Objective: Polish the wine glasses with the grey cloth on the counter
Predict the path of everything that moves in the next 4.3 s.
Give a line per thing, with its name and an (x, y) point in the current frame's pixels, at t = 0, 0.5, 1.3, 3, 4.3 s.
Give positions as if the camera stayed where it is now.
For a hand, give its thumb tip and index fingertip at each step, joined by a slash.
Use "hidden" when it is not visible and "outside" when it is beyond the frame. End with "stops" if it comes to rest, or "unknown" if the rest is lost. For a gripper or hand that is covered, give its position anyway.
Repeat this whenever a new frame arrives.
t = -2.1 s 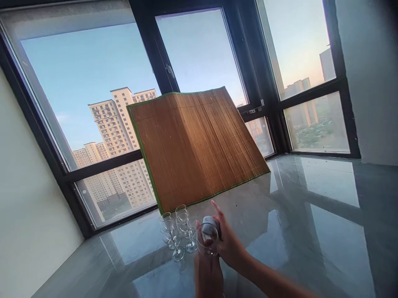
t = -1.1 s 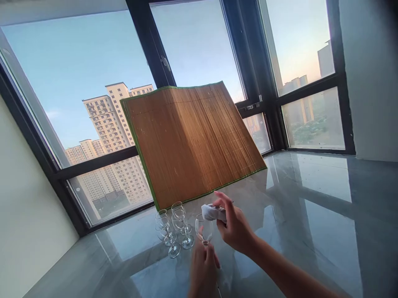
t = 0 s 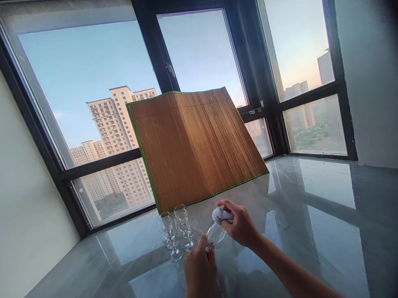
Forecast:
grey cloth: (222, 215) (220, 234) (223, 253) (216, 234) (214, 227)
small clear wine glass: (214, 236) (215, 238) (207, 249) hidden (198, 231)
left hand: (206, 247)/(208, 236) (205, 250)/(207, 237) (197, 250)/(205, 250) unknown
right hand: (226, 221)/(217, 210) (224, 229)/(208, 213) (221, 252)/(204, 225) (217, 231)/(206, 209) (215, 232)/(209, 212)

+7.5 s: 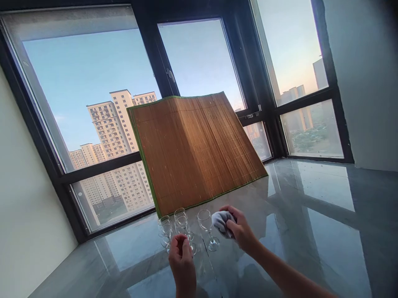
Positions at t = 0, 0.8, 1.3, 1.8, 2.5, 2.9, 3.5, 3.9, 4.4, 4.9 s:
grey cloth: (223, 223) (219, 237) (216, 245) (218, 235) (219, 230) (219, 230) (215, 235) (215, 234) (209, 236) (214, 224)
small clear wine glass: (207, 228) (212, 222) (214, 218) (219, 213) (221, 209) stops
small clear wine glass: (185, 229) (185, 229) (185, 229) (185, 232) (198, 234) (203, 235) (201, 236) (201, 235) (193, 235) hidden

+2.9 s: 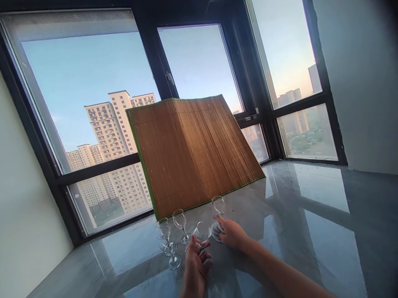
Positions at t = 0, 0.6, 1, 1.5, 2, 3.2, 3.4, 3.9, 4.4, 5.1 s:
grey cloth: (217, 231) (213, 236) (213, 235) (207, 237) (211, 225) (210, 235) (208, 239) (210, 241) (210, 232) (212, 229)
small clear wine glass: (201, 236) (199, 237) (199, 237) (191, 236) hidden (200, 239) (200, 241) (200, 240) (197, 236) (199, 236)
right hand: (224, 234)/(214, 218) (218, 246)/(208, 227) (223, 244)/(206, 222) (213, 242)/(204, 219) (215, 228)/(211, 211) (214, 226)/(209, 222) (214, 236)/(205, 224) (213, 230)/(205, 220) (214, 226)/(205, 218) (215, 221)/(206, 214)

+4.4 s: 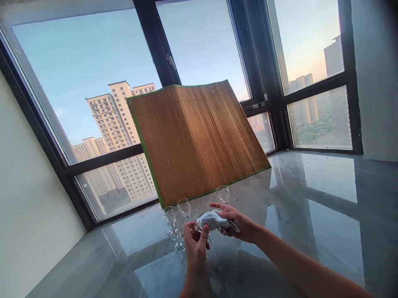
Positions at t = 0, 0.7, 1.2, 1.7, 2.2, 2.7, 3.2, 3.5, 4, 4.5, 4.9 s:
grey cloth: (216, 220) (217, 217) (217, 216) (218, 228) (220, 229) (220, 217) (219, 219) (218, 229) (214, 242) (213, 247) (213, 240)
small clear wine glass: (203, 223) (204, 223) (198, 223) (193, 231) (188, 232) (198, 227) (199, 227) (199, 228) (200, 228) (203, 226) (213, 222)
left hand: (206, 225)/(199, 227) (200, 225)/(201, 227) (192, 225)/(198, 227) (185, 223)/(197, 228) (182, 221)/(195, 231) (193, 225)/(204, 235) (196, 228)/(206, 232) (196, 232)/(203, 239) (193, 236)/(193, 243) (204, 230)/(208, 236) (208, 227)/(211, 228)
right hand: (219, 214)/(210, 206) (221, 210)/(211, 203) (219, 210)/(217, 204) (218, 223)/(213, 214) (221, 220)/(212, 210) (224, 210)/(218, 203) (224, 211)/(217, 205) (223, 221)/(214, 213) (219, 235)/(209, 223) (213, 246)/(202, 226) (208, 233)/(207, 226)

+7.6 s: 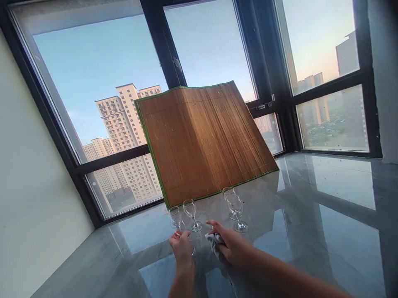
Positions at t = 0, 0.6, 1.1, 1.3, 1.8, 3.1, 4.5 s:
grey cloth: (216, 242) (215, 233) (217, 224) (219, 223) (220, 229) (219, 233) (223, 233)
small clear wine glass: hidden (196, 232) (205, 233) (207, 231) (210, 232) stops
right hand: (221, 248)/(206, 225) (216, 236)/(210, 217) (220, 224)/(217, 205) (223, 226)/(216, 209) (223, 232)/(213, 214) (226, 236)/(211, 215) (226, 236)/(211, 216)

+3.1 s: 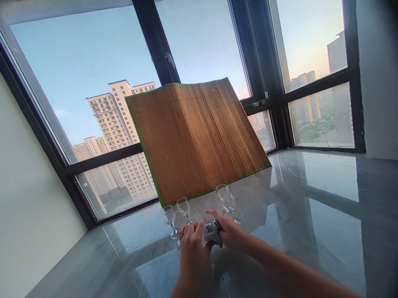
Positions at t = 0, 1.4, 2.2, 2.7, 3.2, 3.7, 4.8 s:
grey cloth: (212, 231) (215, 231) (213, 224) (213, 224) (213, 222) (214, 218) (215, 238)
small clear wine glass: (205, 232) (204, 230) (206, 228) (206, 228) (206, 227) (206, 225) (182, 221)
left hand: (208, 238)/(206, 219) (212, 235)/(206, 218) (215, 231)/(206, 217) (214, 231)/(206, 217) (213, 231)/(208, 216) (211, 230)/(209, 219) (176, 219)/(180, 216)
right hand: (219, 234)/(205, 213) (218, 234)/(204, 214) (211, 224)/(208, 205) (213, 222)/(209, 203) (213, 220)/(210, 202) (214, 214)/(211, 202) (216, 235)/(211, 224)

